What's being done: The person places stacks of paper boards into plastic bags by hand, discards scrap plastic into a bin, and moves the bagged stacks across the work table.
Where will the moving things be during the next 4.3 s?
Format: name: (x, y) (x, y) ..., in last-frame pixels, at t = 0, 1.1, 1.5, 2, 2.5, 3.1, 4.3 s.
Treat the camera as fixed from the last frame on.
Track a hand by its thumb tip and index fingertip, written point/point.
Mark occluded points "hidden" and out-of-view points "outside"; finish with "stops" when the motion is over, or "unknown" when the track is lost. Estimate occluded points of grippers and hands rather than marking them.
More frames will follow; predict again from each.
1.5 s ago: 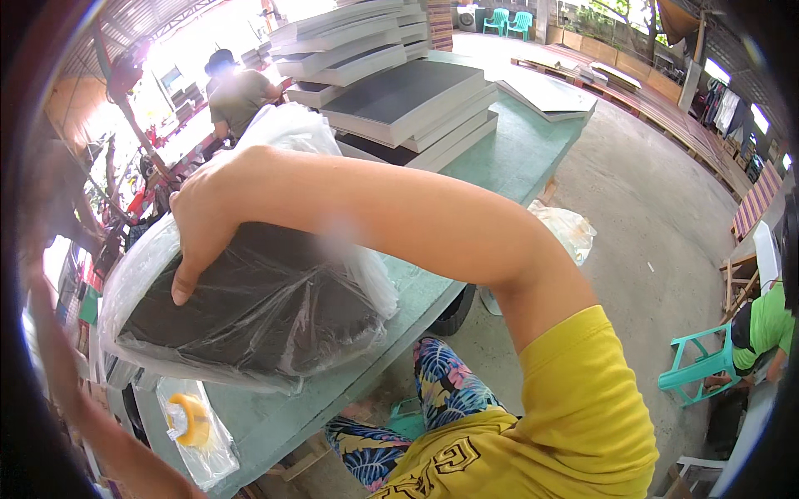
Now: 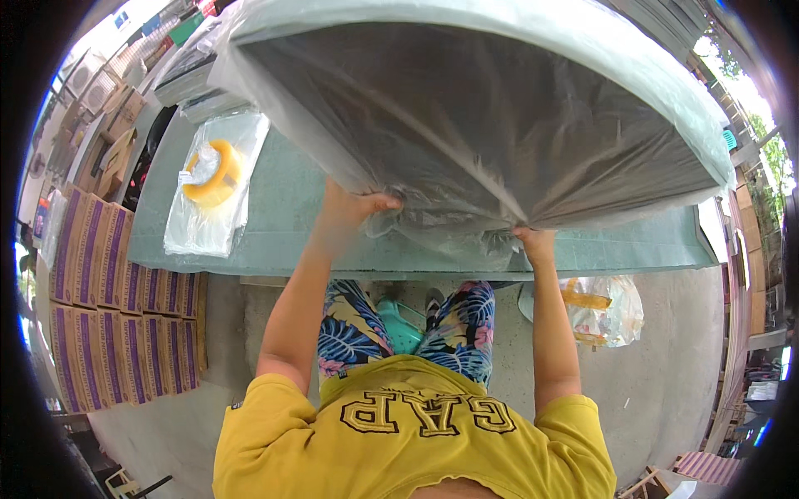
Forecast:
stack of black boards in a clear plastic bag: (474, 119) (518, 108) (432, 85) (467, 85) (512, 118) (446, 167) (386, 137)
left hand: (392, 207)/(375, 167) (423, 196)/(395, 139) outside (373, 154)/(393, 147) (443, 236)/(428, 166) (338, 183)/(365, 113) (240, 187)/(238, 121)
right hand: (499, 231)/(514, 210) (467, 277)/(500, 27) (503, 71)/outside (496, 58)/outside (620, 104)/outside (568, 175)/(582, 152) (442, 148)/(449, 72)

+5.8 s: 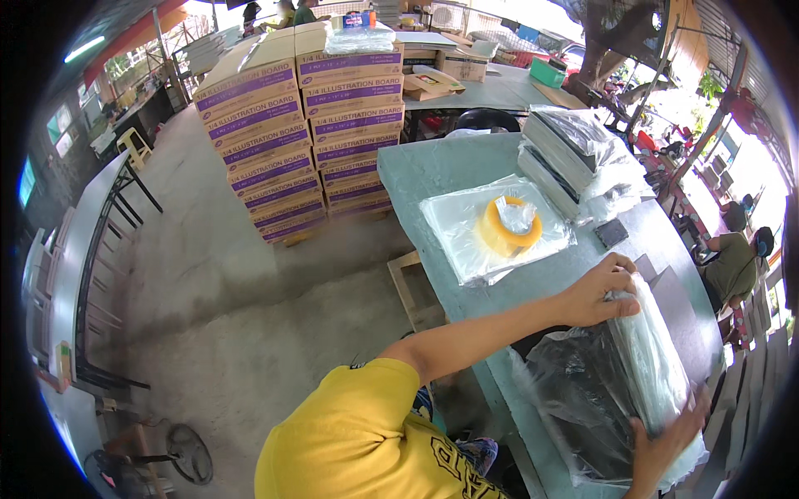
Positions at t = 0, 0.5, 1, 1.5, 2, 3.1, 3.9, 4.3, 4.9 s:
stack of black boards in a clear plastic bag: (612, 380) (605, 382) (596, 394) (569, 399) (613, 351) (603, 164) (609, 153) (609, 153) hidden
teal plastic stool: (424, 402) (424, 402) (424, 402) (424, 402) (424, 402) (424, 402) (424, 402) (424, 402) (323, 486)
left hand: (629, 317)/(634, 292) (603, 320)/(610, 281) (555, 334)/(561, 299) (495, 324)/(499, 307) (571, 274)/(552, 295) (578, 116)/(574, 134) (598, 113)/(602, 114) (642, 408)/(651, 414) outside
right hand: (645, 419)/(694, 390) (640, 474)/(658, 483) (606, 474)/(619, 481) (582, 472)/(591, 477) (632, 438)/(622, 448) (650, 191)/(637, 202) (703, 416)/(693, 429) unknown

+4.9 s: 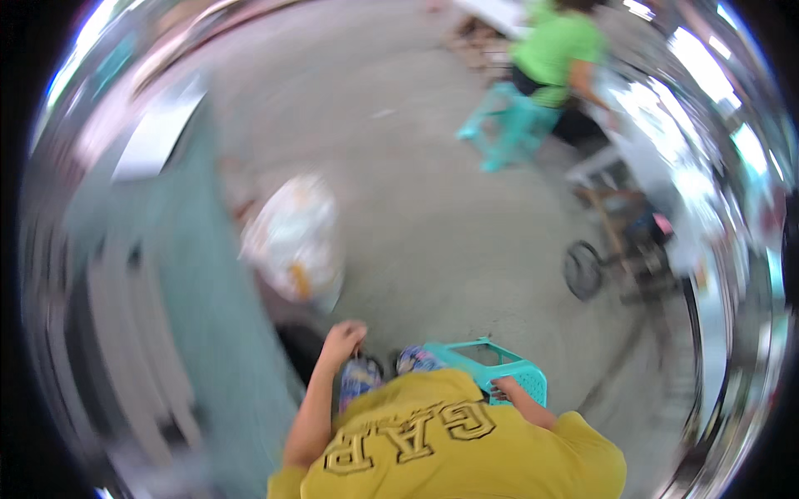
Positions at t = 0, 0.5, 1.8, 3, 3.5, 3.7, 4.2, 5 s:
teal plastic stool: (502, 374) (402, 451) stops
black waste bin: (301, 349) (301, 349) (290, 376) (283, 370) stops
clear crinkled scrap plastic: hidden hidden hidden (285, 399) (282, 397) (282, 395) (281, 386) (260, 383)
small crumpled wad of tape scrap: hidden hidden hidden (287, 362) (285, 362) (285, 361) (266, 356) (265, 413)
left hand: (362, 332)/(363, 334) (324, 379)/(326, 385) (293, 367)/(286, 371) (282, 406)/(283, 404) (271, 405)/(273, 402) (271, 402)/(270, 401) (274, 395)/(271, 392) (263, 419)/(257, 414)
right hand: (487, 379)/(488, 382) (447, 312)/(450, 318) (315, 362)/(314, 363) (288, 362)/(288, 361) (286, 358)/(286, 361) (287, 358)/(286, 360) (277, 356)/(274, 354) (257, 356)/(254, 350)

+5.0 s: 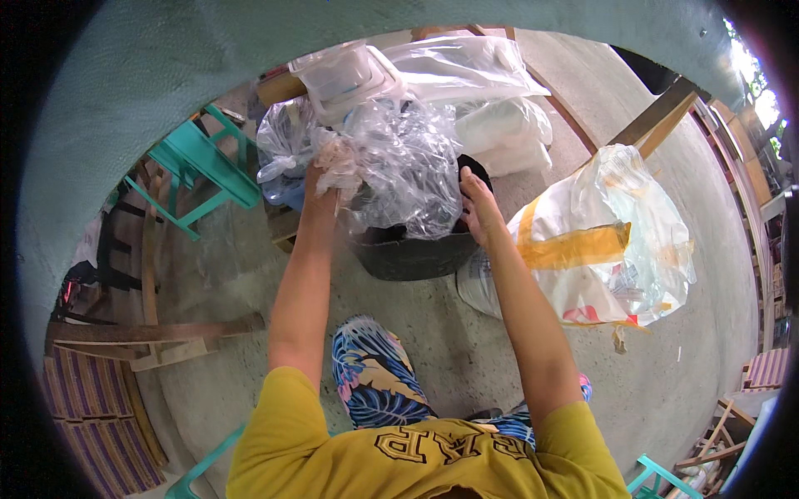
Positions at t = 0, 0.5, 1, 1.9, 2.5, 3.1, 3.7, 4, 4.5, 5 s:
clear crinkled scrap plastic: (402, 168) (396, 180) (394, 195) (395, 217) (385, 210) (408, 226) (440, 251) (520, 280) (522, 301) (527, 286)
small crumpled wad of tape scrap: (337, 165) (318, 199) (341, 201) hidden hidden hidden hidden hidden hidden hidden
small translucent plastic bag: (218, 243) (218, 243) (218, 243) (218, 243) (218, 243) (218, 243) (218, 243) (218, 243) (271, 242) (380, 241)
left hand: (324, 156)/(335, 148) (306, 179)/(309, 174) (327, 187)/(332, 183) (361, 186)/(363, 167) (421, 188)/(432, 188) (258, 244)/(256, 231) (248, 280)/(235, 267) (259, 262)/(255, 253) (242, 251)/(239, 253) (495, 273)/(497, 208)
right hand: (462, 172)/(462, 173) (442, 201)/(445, 185) (431, 185)/(432, 161) (407, 209)/(435, 190) (420, 226)/(417, 211) (459, 212)/(457, 200) (472, 218)/(483, 217) (557, 270)/(563, 266) (560, 281)/(573, 262) (566, 295)/(576, 252)

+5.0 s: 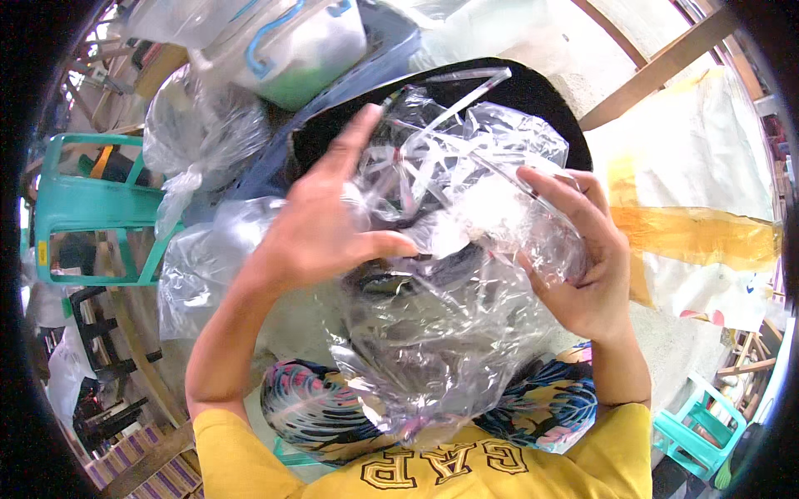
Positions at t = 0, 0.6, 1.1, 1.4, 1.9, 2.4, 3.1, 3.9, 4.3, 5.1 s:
clear crinkled scrap plastic: (449, 256) (474, 270) (399, 151) (323, 41) (255, 32) hidden hidden hidden hidden hidden
small translucent plastic bag: (212, 268) (207, 245) (253, 211) (270, 199) (454, 329) (552, 393) (598, 399) hidden hidden hidden
left hand: (398, 239)/(366, 135) (361, 306)/(362, 242) (388, 191)/(358, 69) (296, 61)/(270, 45) (265, 61)/(268, 59) (373, 179)/(370, 164) (612, 407)/(651, 309) unknown
right hand: (528, 254)/(530, 175) (557, 378)/(559, 222) (405, 87)/(400, 62) (503, 106)/(493, 73) (502, 335)/(488, 326) (578, 415)/(584, 389) (575, 393)/(559, 367) unknown

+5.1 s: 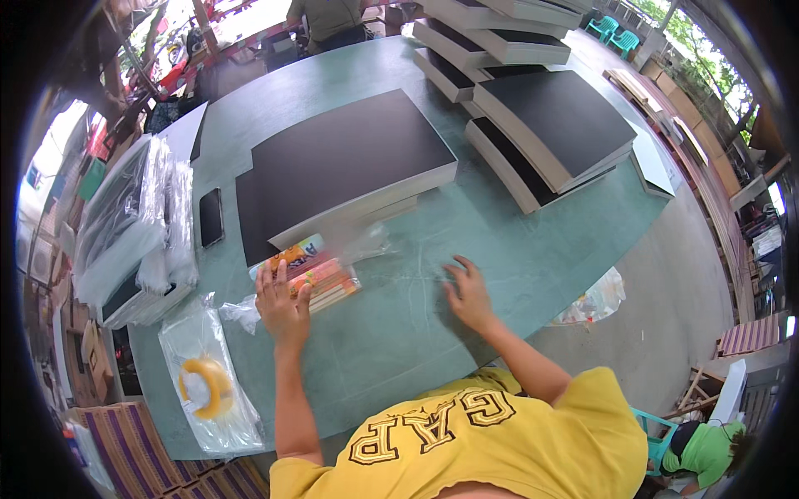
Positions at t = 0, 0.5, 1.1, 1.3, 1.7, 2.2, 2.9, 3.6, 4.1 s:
orange pack of printed labels: (320, 283) (300, 295) stops
yellow roll of packing tape: (205, 388) (205, 388) (205, 388) (205, 388) (193, 387) (153, 401) (161, 437) hidden hidden
crumpled white plastic wad: (196, 390) (196, 390) (196, 390) (196, 390) (190, 379) (154, 392) (215, 365) (492, 300) hidden
left hand: (305, 287)/(282, 264) (328, 377)/(306, 371) (263, 436)/(243, 433) (211, 407)/(186, 405) (223, 401)/(204, 389) (166, 400)/(160, 392) (212, 391)/(214, 384) (488, 307)/(486, 298) (498, 355)/(501, 353)
right hand: (440, 288)/(444, 264) (447, 306)/(453, 272) (353, 410)/(335, 377) (307, 411)/(295, 386) (230, 374)/(226, 362) (251, 369)/(253, 366) (445, 371)/(427, 369) outside (498, 486)/(494, 487)

